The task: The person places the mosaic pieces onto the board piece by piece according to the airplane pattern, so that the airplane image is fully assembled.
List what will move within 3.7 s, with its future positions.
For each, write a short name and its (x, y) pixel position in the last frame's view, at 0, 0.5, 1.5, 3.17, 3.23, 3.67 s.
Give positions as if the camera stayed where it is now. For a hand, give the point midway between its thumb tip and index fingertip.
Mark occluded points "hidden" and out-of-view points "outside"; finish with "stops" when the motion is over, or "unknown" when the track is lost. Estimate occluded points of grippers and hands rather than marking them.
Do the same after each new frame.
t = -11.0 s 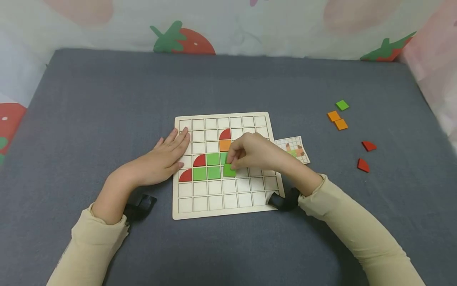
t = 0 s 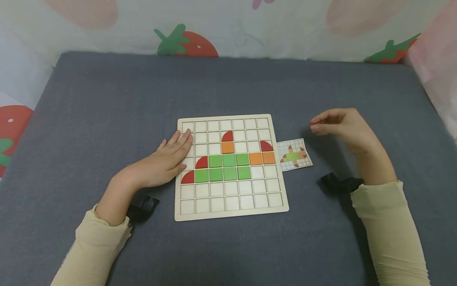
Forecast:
right hand: (302, 127) (328, 121) (333, 127) (329, 121) (328, 121) unknown

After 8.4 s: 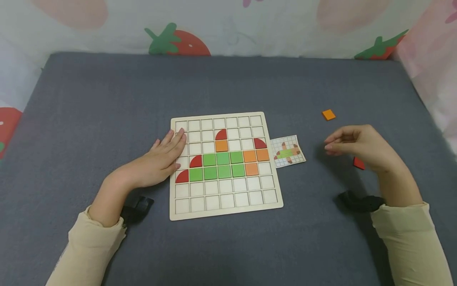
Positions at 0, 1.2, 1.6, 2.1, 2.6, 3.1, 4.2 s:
red quarter-circle tile: hidden (364, 143) (364, 143) (363, 144) (363, 145) (353, 144) (311, 147)
right hand: (316, 146) (358, 139) (353, 139) (345, 142) (349, 144) (342, 142) (304, 144)

